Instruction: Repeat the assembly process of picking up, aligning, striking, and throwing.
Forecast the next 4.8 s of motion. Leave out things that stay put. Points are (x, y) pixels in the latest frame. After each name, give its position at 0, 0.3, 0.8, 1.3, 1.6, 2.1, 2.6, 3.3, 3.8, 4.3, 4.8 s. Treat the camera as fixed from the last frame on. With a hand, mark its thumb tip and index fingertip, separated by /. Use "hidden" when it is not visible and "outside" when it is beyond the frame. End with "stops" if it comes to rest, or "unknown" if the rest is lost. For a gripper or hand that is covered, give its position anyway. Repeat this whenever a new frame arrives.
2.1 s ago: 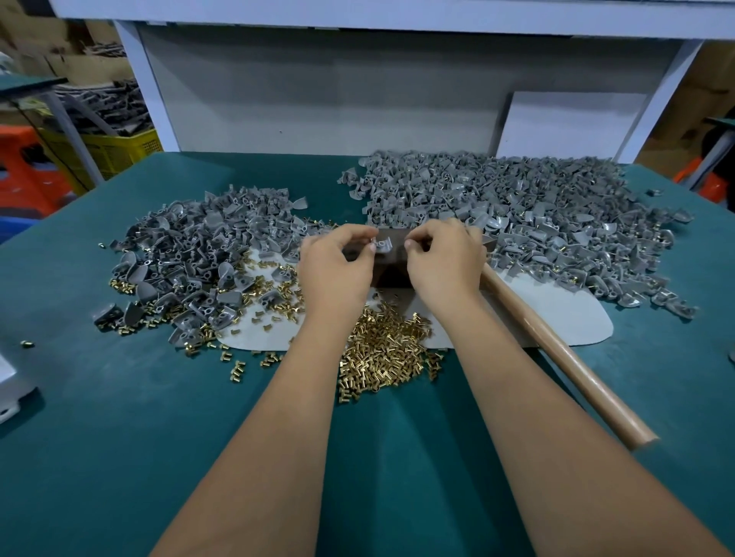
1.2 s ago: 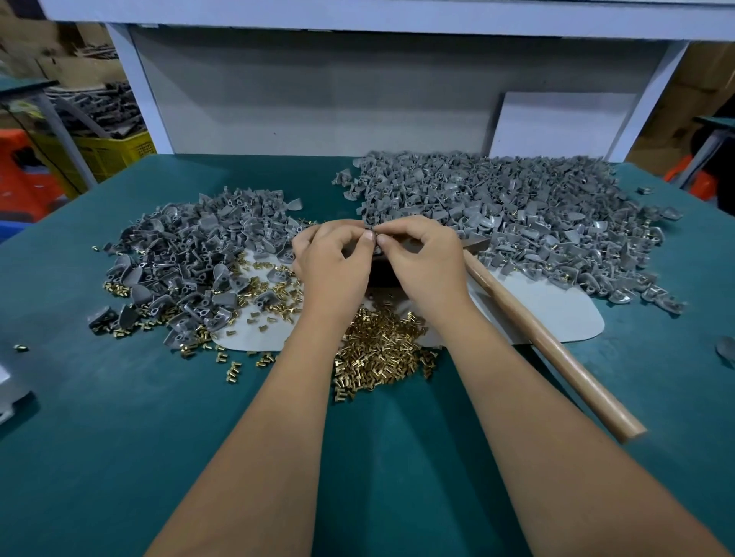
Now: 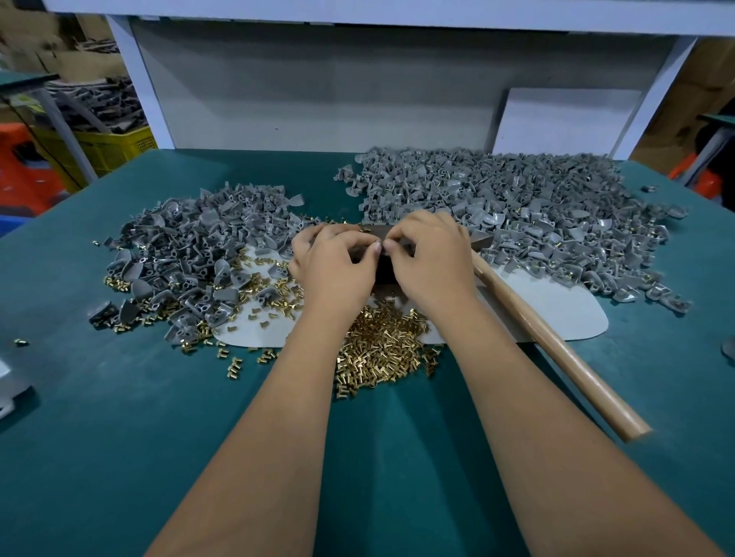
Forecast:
hammer with wooden handle: (535, 324) (535, 324) (535, 324) (535, 324) (535, 324) (535, 324) (535, 324) (539, 297) (523, 268) (515, 261) (508, 280)
right hand: (387, 239)/(385, 245) (389, 234)/(389, 242) (402, 229)/(390, 233) (387, 233)/(382, 238) (385, 237)/(382, 241) (385, 236)/(384, 243) (417, 220)/(404, 211) (487, 251)/(504, 244) (445, 215)/(453, 227) (447, 206)/(441, 182) (437, 223)/(425, 183)

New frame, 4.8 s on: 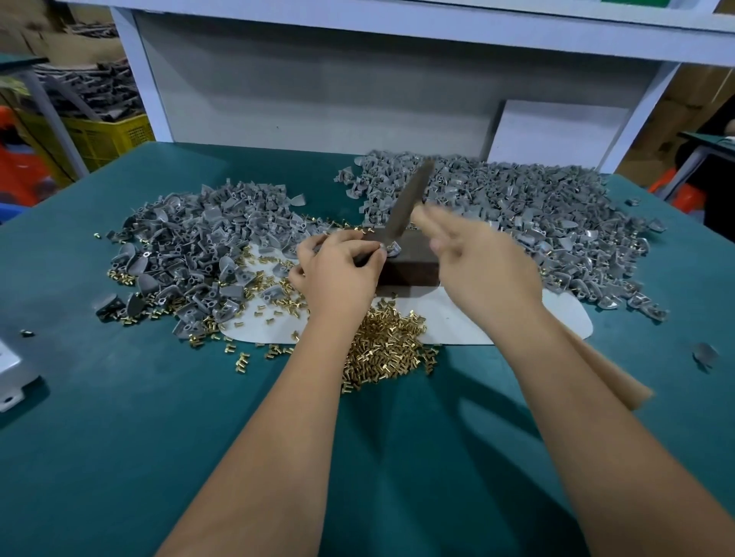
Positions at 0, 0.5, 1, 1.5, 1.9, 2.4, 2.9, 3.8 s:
hammer with wooden handle: (508, 287) (499, 289) (497, 291) (503, 292) (495, 296) (498, 295) (505, 274) (501, 296)
right hand: (440, 230)/(429, 192) (442, 231)/(436, 195) (443, 237)/(440, 214) (448, 228)/(446, 211) (437, 232)/(435, 221) (445, 239)/(438, 221) (457, 218)/(453, 181) (430, 240)/(415, 203)

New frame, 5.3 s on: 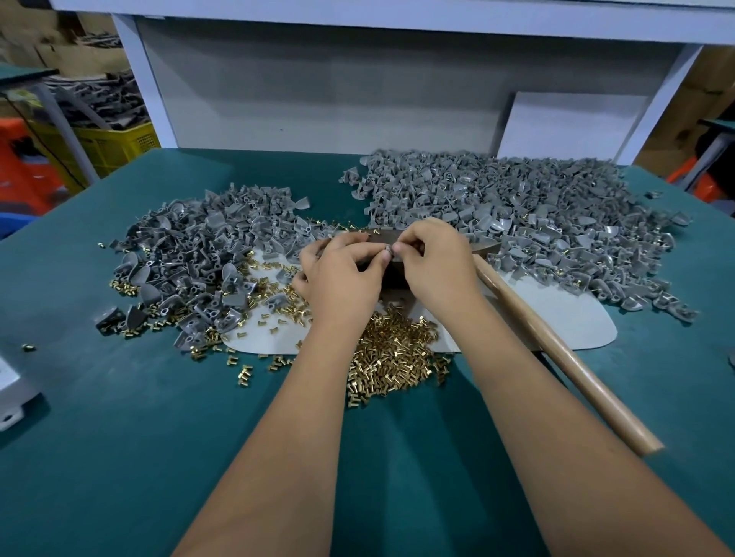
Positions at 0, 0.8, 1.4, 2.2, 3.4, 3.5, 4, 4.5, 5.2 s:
hammer with wooden handle: (542, 334) (542, 334) (542, 325) (518, 271) (512, 293) (514, 305) (540, 316) (545, 329) (545, 329)
left hand: (388, 245)/(392, 244) (387, 243)/(391, 246) (392, 246)/(393, 252) (389, 246)/(386, 250) (391, 247)/(386, 251) (390, 247)/(387, 250) (382, 245)/(391, 253) (389, 246)/(394, 253) (395, 248)/(395, 261)
right hand: (398, 240)/(396, 251) (401, 246)/(397, 253) (489, 267)/(502, 279) (453, 227)/(428, 161) (453, 253)/(423, 187) (449, 257)/(413, 198) (500, 263)/(502, 259) (395, 235)/(391, 245) (408, 239)/(405, 249)

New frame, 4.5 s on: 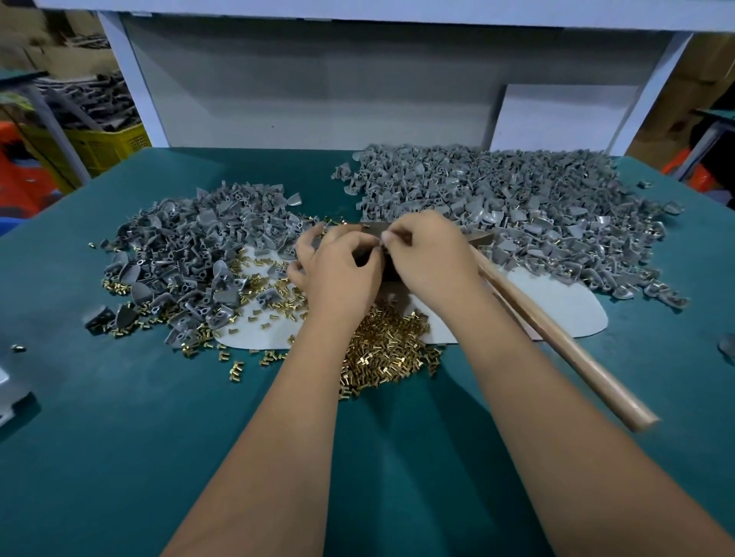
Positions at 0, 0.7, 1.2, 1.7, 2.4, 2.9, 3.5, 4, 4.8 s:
hammer with wooden handle: (537, 318) (537, 318) (537, 318) (537, 292) (507, 280) (511, 281) (513, 263) (525, 290) (543, 318)
right hand: (385, 228)/(382, 238) (399, 232)/(396, 242) (441, 225)/(432, 229) (483, 239)/(502, 235) (426, 231)/(396, 182) (438, 231)/(405, 168) (437, 223)/(399, 170) (486, 228)/(481, 230) (400, 252)/(400, 228)

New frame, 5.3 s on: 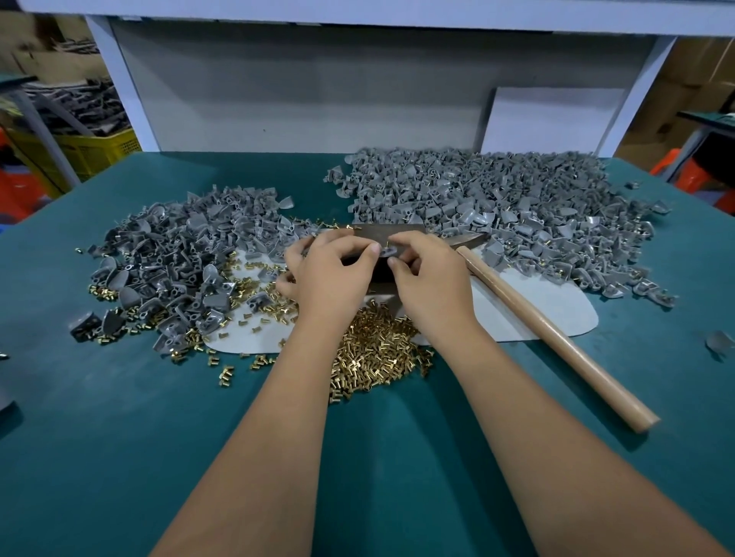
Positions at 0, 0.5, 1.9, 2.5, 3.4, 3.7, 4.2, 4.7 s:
small gray plastic piece: hidden hidden hidden (349, 229) (353, 240) (353, 240) (355, 250) (365, 247)
left hand: (376, 238)/(382, 248) (377, 234)/(383, 242) (291, 239)/(290, 228) (344, 230)/(344, 223) (325, 235)/(337, 210) (323, 241)/(337, 224) (375, 242)/(367, 236) (350, 251)/(372, 224)
right hand: (392, 256)/(385, 238) (385, 244)/(380, 244) (336, 311)/(325, 314) (334, 314)/(334, 314) (420, 237)/(412, 233) (424, 240)/(419, 237) (418, 241)/(411, 236) (409, 242)/(401, 234)

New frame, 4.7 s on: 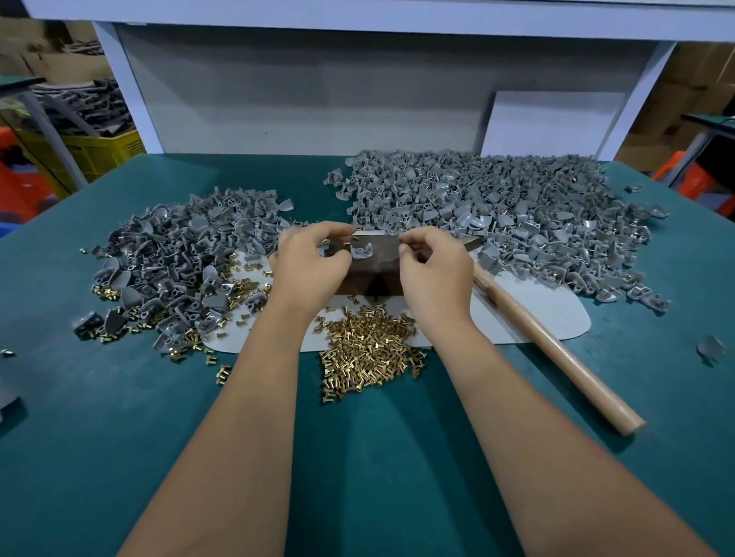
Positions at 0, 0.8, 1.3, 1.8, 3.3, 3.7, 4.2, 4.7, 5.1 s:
small gray plastic piece: (361, 250) (377, 254) (380, 256) (380, 255) (386, 254) (379, 255) stops
left hand: (345, 254)/(367, 228) (367, 251)/(378, 234) (376, 251)/(380, 247) (376, 252)/(380, 253) (377, 247)/(381, 248) stops
right hand: (405, 246)/(396, 237) (393, 244)/(386, 241) (386, 248)/(378, 246) (386, 246)/(380, 253) (395, 232)/(384, 250) (382, 242)/(377, 245) (388, 245)/(383, 253) stops

